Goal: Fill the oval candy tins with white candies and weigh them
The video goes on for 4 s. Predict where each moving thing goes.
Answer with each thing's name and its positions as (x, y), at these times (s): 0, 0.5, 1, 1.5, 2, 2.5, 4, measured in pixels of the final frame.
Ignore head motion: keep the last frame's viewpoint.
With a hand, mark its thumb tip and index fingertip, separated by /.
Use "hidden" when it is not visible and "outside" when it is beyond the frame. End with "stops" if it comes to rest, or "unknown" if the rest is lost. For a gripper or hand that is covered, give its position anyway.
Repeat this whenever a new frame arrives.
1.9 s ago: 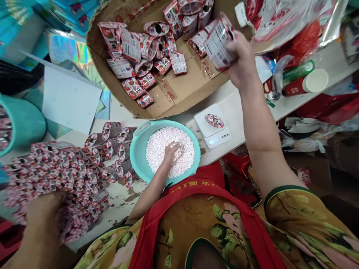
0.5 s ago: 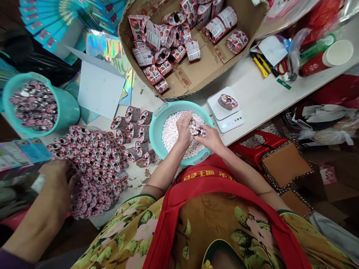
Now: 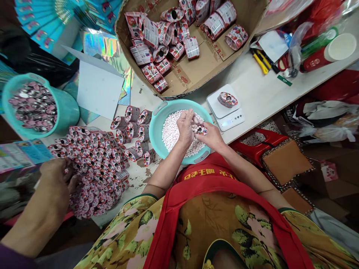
red and white candy pouch: (200, 129) (200, 129) (199, 128) (205, 134) (211, 132) (213, 130) (246, 138)
left hand: (192, 107)/(193, 118) (191, 107)/(194, 114) (195, 109)/(198, 116) (197, 126)/(196, 126) (188, 124)/(187, 127) (196, 118)/(194, 119) (199, 117)/(197, 119)
right hand: (196, 134)/(197, 128) (195, 134)/(196, 128) (195, 134)/(196, 129) (202, 139)/(200, 129) (208, 138)/(208, 128) (210, 135)/(210, 125) (243, 141)/(246, 133)

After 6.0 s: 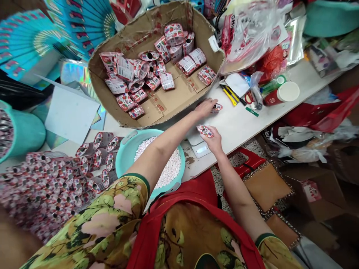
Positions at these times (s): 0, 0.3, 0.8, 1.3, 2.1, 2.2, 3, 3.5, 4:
red and white candy pouch: (216, 108) (213, 107) (213, 107) (213, 107) (216, 107) (217, 104) (168, 131) (117, 124) hidden
red and white candy pouch: (205, 132) (204, 128) (202, 127) (202, 127) (219, 115) (218, 114) (167, 137) (118, 131) hidden
bunch of filled candy pouches: (99, 158) (99, 158) (99, 158) (99, 158) (99, 158) (99, 158) (99, 158) (99, 158) (94, 166)
left hand: (212, 108)/(218, 103) (181, 125)/(184, 123) (175, 156)/(173, 155) (167, 154)/(167, 155) (216, 116)/(217, 112) (219, 113)/(222, 108) (168, 138)/(155, 116) (118, 127)/(107, 121) (98, 149)/(92, 144)
right hand: (201, 134)/(203, 126) (205, 135)/(212, 124) (218, 154)/(221, 150) (217, 153)/(219, 150) (221, 111)/(225, 103) (226, 112)/(229, 106) (211, 129)/(215, 122) (160, 127)/(160, 121) (161, 131)/(162, 125)

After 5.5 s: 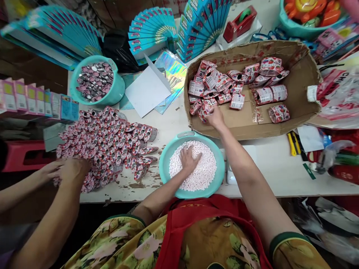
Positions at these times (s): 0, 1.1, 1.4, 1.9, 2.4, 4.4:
red and white candy pouch: (206, 111) (213, 187) (202, 177) (203, 173) (203, 173) (250, 159)
red and white candy pouch: hidden (202, 121) (202, 121) (202, 121) (202, 121) (210, 107)
left hand: (200, 154)/(192, 147) (196, 155)/(198, 160) (198, 163)/(198, 163) (203, 155)/(198, 159) (203, 153)/(200, 160) (211, 121)/(212, 118)
right hand: (204, 118)/(208, 113) (205, 190)/(210, 179) (197, 179)/(199, 171) (197, 176)/(200, 169) (199, 175)/(201, 167) (244, 160)/(254, 155)

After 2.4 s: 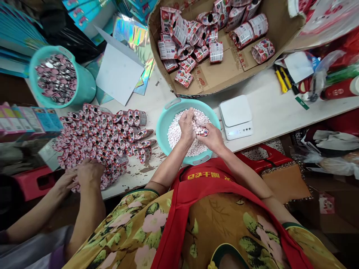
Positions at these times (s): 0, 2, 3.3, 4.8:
red and white candy pouch: (201, 132) (243, 106) stops
red and white candy pouch: (184, 78) (189, 63) (216, 133) (204, 130)
left hand: (193, 107)/(194, 118) (196, 82)/(196, 79) (196, 128)/(194, 131) (196, 106)/(195, 120)
right hand: (198, 136)/(198, 128) (239, 108)/(248, 101) (208, 138)/(212, 129) (200, 135)/(201, 127)

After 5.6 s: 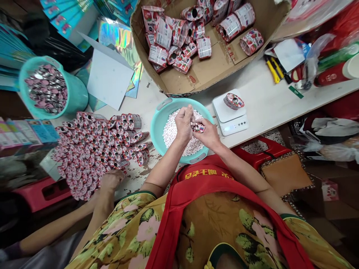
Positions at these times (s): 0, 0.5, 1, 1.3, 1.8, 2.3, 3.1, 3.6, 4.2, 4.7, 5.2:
red and white candy pouch: (234, 101) (234, 101) (234, 101) (234, 101) (239, 102) (241, 101) (237, 102) (149, 95) (145, 109) stops
red and white candy pouch: (198, 127) (199, 129) (203, 131) (214, 138) (247, 137) (258, 134) (258, 129) (233, 103) stops
red and white candy pouch: (204, 48) (204, 48) (204, 48) (204, 48) (204, 48) (204, 48) (204, 48) (204, 48) (204, 44) (208, 44) (204, 132)
left hand: (192, 103)/(191, 117) (173, 109)/(176, 116) (200, 126)/(195, 126) (194, 120)/(192, 121) (239, 101)/(237, 100) (245, 87)/(234, 93) (235, 103)/(234, 104) (152, 103)/(150, 103) (165, 120)/(165, 121) (198, 122)/(196, 121) (184, 118)/(186, 123)
right hand: (193, 131)/(194, 125) (195, 135)/(197, 126) (200, 136)/(201, 128) (212, 143)/(212, 134) (243, 139)/(246, 133) (254, 135)/(258, 130) (256, 130)/(262, 126) (230, 105)/(237, 97) (201, 56)/(203, 38) (203, 50)/(203, 40) (202, 138)/(201, 129)

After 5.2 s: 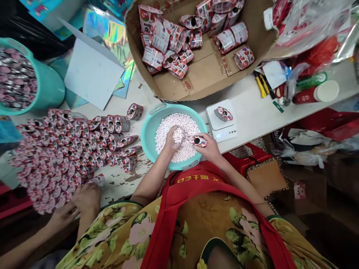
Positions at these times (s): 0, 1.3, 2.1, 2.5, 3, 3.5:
red and white candy pouch: (198, 140) (188, 137) (190, 137) (191, 137) (198, 149) (241, 141)
left hand: (178, 125)/(180, 130) (182, 117)/(179, 126) (185, 116)/(182, 125) (182, 113)/(180, 124) (184, 129)/(180, 131) (230, 115)/(223, 117)
right hand: (196, 147)/(194, 138) (185, 143)/(185, 135) (186, 141)/(186, 134) (185, 142)/(185, 134) (194, 156)/(194, 145) (235, 143)/(240, 136)

